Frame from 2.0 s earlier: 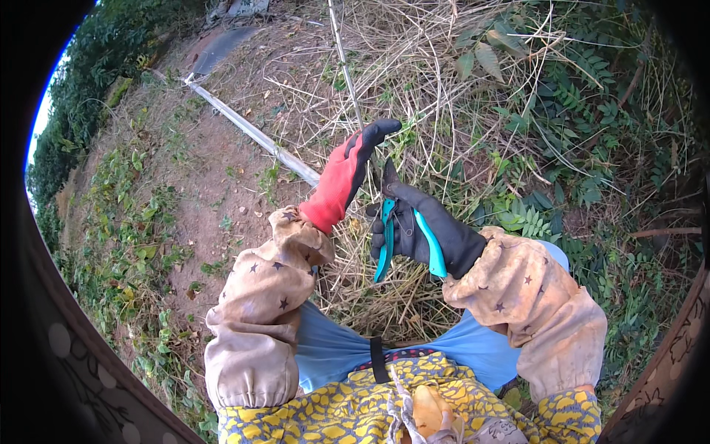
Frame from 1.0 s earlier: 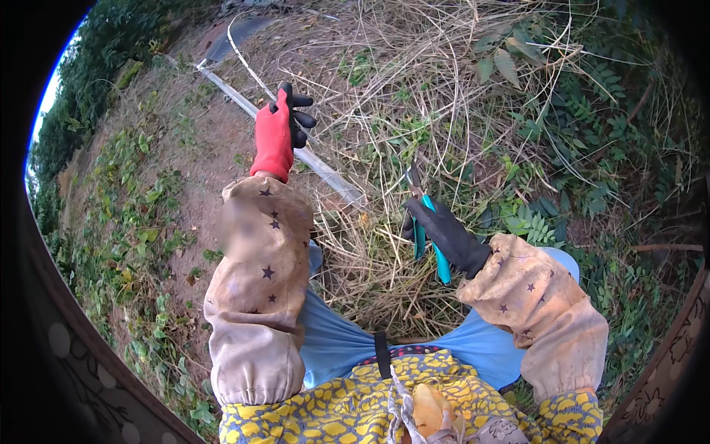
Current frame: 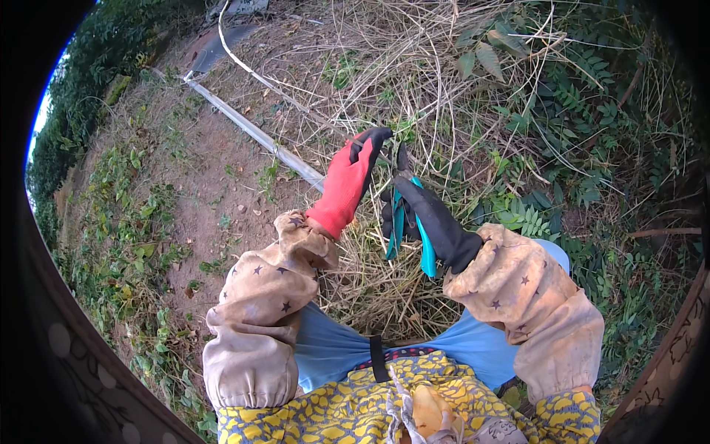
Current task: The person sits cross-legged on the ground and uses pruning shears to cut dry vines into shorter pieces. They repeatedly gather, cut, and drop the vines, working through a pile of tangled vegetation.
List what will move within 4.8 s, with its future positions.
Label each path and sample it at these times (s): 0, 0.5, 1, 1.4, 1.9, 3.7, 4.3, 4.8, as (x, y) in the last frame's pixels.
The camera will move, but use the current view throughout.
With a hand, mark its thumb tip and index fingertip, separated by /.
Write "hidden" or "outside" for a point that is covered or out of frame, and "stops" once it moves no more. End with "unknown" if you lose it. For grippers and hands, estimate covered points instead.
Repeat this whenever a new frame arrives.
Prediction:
teal pruning shears: (407, 206) (408, 224) (393, 227) (387, 218) (402, 211) (556, 183) (457, 224) (445, 223)
long thin dry vine: (286, 97) (261, 125) (272, 118) (326, 104) (330, 100) hidden hidden hidden
thick curved pale vine: hidden hidden hidden hidden hidden hidden (480, 133) (460, 141)
left hand: (372, 135)/(382, 130) (243, 93)/(266, 96) (270, 98)/(295, 97) (343, 114)/(365, 111) (371, 137)/(380, 128) (450, 169)/(454, 173) (419, 220)/(421, 219) (408, 237)/(410, 226)
right hand: (398, 178)/(386, 199) (393, 203)/(390, 224) (388, 207)/(371, 228) (382, 195)/(366, 215) (396, 186)/(381, 206) (580, 156)/(548, 157) (448, 205)/(437, 222) (429, 210)/(427, 224)

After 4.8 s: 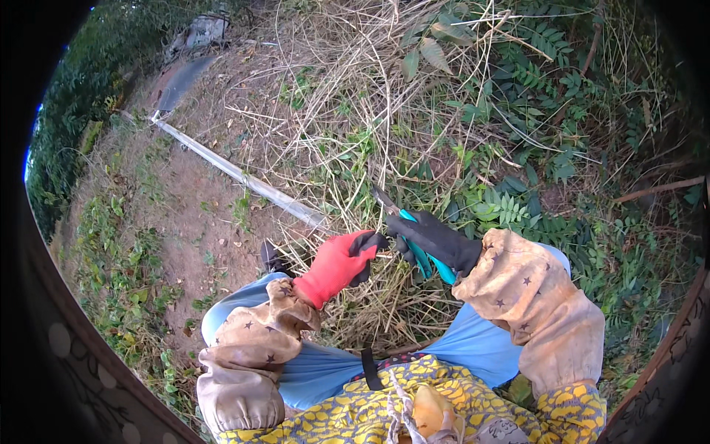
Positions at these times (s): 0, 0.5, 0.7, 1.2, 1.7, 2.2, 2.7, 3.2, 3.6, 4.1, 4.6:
teal pruning shears: (408, 231) (416, 240) (416, 236) (444, 224) (433, 213) (404, 223) (377, 210) (390, 212) (397, 224) (422, 202) (412, 207)
thick curved pale vine: (387, 153) hidden hidden hidden hidden (357, 125) (349, 128) (372, 100) stops
left hand: (374, 250)/(376, 238) (379, 231)/(365, 210) (397, 172)/(373, 161) (403, 147)/(387, 141) (371, 151)/(379, 154) (347, 207)/(358, 215) (351, 217)/(359, 218) (361, 259)/(355, 253) (353, 195)/(351, 189) (375, 142)/(380, 148) (363, 214)/(372, 222)
right hand: (388, 221)/(391, 234) (393, 234)/(388, 239) (393, 237)/(380, 227) (428, 223)/(409, 188) (411, 204)/(409, 211) (380, 212)/(383, 224) (355, 198)/(358, 214) (366, 209)/(376, 222) (372, 223)/(373, 226) (394, 189)/(392, 205) (389, 192)/(392, 209)

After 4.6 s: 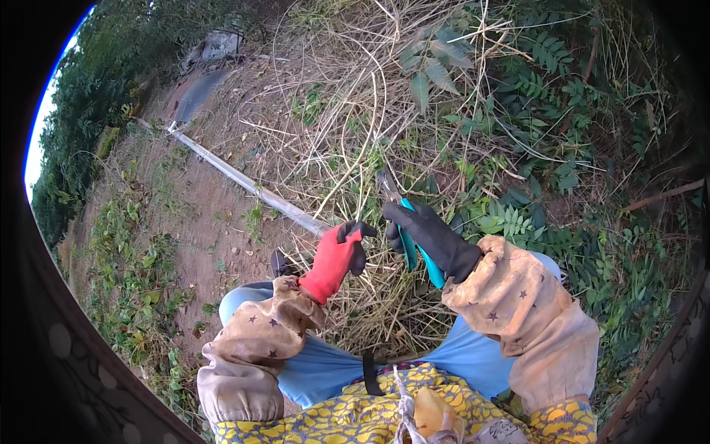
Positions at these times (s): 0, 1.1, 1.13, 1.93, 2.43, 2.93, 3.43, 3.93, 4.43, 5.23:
teal pruning shears: (408, 220) (387, 232) (389, 232) (389, 241) (376, 226) (373, 229) (355, 248) (370, 265) (373, 272) (382, 250)
thick curved pale vine: (359, 155) (372, 145) (374, 145) (335, 144) (338, 155) (288, 157) (312, 163) (316, 164) (354, 143) (285, 161)
left hand: (363, 226)/(372, 234) (351, 233)/(341, 206) (346, 223)/(333, 191) (311, 197)/(305, 190) (320, 211)/(337, 213) (280, 204)/(300, 203) (321, 220)/(313, 199) (326, 208)/(310, 188) (355, 219)/(347, 196) (287, 179)/(298, 175)
right hand: (385, 206)/(389, 222) (367, 231)/(384, 239) (367, 232)/(385, 239) (375, 250)/(392, 236) (364, 207)/(354, 229) (360, 209)/(351, 234) (343, 230)/(338, 255) (345, 251)/(356, 271) (345, 246)/(350, 271) (367, 227)/(364, 246)

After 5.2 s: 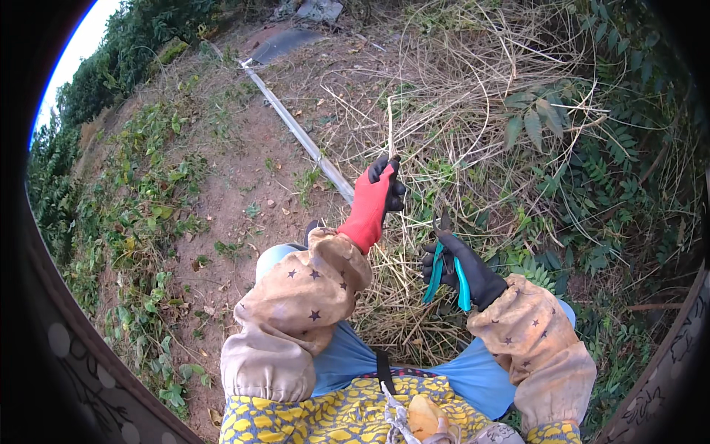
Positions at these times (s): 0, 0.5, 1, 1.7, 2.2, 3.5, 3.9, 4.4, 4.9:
teal pruning shears: (447, 259) (460, 236) (452, 231) (449, 230) (450, 227) (442, 255) (437, 254) (463, 226) (457, 226)
thick curved pale vine: (392, 142) (421, 157) (426, 161) (466, 187) (466, 188) (446, 169) (456, 177) (458, 190) (445, 168)
left hand: (393, 159)/(399, 160) (415, 207)/(421, 204) (418, 221)/(421, 214) (425, 269)/(430, 253) (419, 259)/(426, 259) (414, 232)/(424, 233) (415, 241)/(423, 244) (418, 259)/(425, 258) (415, 262)/(420, 244)
right hand: (444, 233)/(431, 250) (454, 221)/(442, 228) (445, 215)/(435, 230) (446, 203)/(433, 220) (443, 200)/(434, 218) (429, 241)/(419, 255) (419, 246)/(418, 261) (461, 206)/(440, 214) (444, 213)/(446, 225)

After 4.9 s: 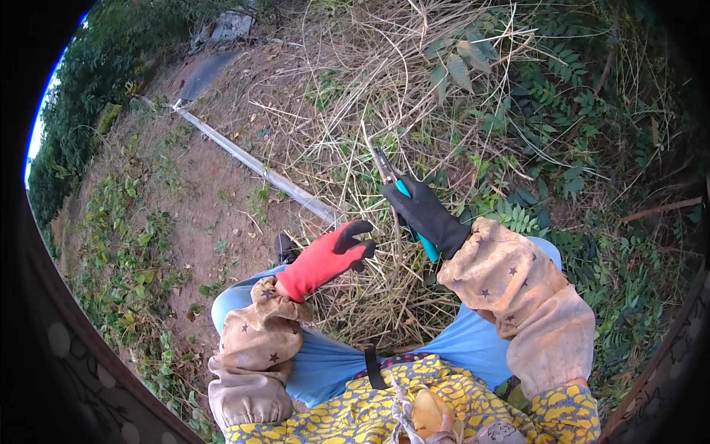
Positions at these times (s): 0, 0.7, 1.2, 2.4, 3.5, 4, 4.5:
teal pruning shears: (402, 198) (371, 236) (408, 206) (417, 195) (421, 197) (412, 212) (374, 225)
brown forked vine stem: hidden (348, 235) (354, 251) (353, 262) (327, 250) (322, 241) (349, 256)
left hand: (367, 249)/(370, 228) (342, 197)/(343, 190) (355, 210)/(361, 202) (359, 240)/(367, 228) (330, 214)/(344, 223) (308, 192)/(318, 186) (353, 210)/(360, 208)
right hand: (382, 189)/(391, 200) (359, 246)/(376, 235) (386, 190)/(384, 201) (402, 177)/(399, 193) (404, 181)/(403, 194) (393, 212)/(412, 208) (371, 231)/(378, 204)

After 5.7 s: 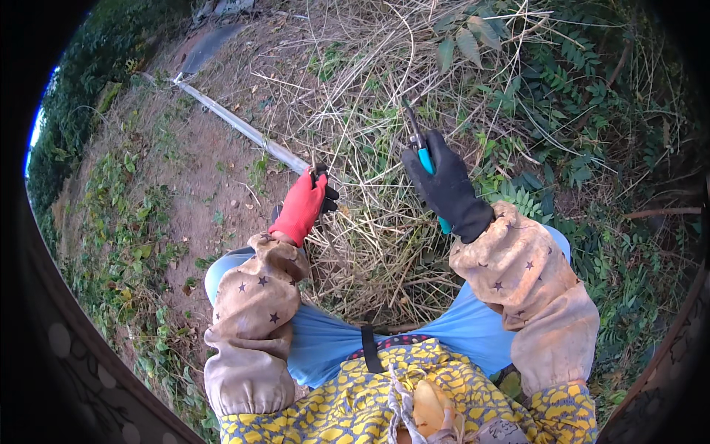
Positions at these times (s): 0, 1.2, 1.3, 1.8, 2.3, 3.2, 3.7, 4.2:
teal pruning shears: (425, 161) (399, 215) (397, 218) (405, 219) (476, 179) (521, 166) (528, 172) (531, 180)
brown forked vine stem: (314, 183) (377, 179) (376, 184) (290, 161) hidden hidden hidden hidden
left hand: (324, 176)/(326, 171) (303, 137)/(313, 130) (301, 135)/(310, 129) (285, 139)/(299, 140) (363, 211)/(351, 193) (385, 240)/(374, 218) (360, 238)/(364, 214) (354, 169)/(333, 170)
right hand: (403, 156)/(416, 145) (379, 200)/(380, 212) (377, 207)/(379, 217) (385, 207)/(376, 219) (483, 148)/(456, 151) (541, 134)/(511, 132) (550, 146)/(514, 137) (552, 157)/(517, 155)

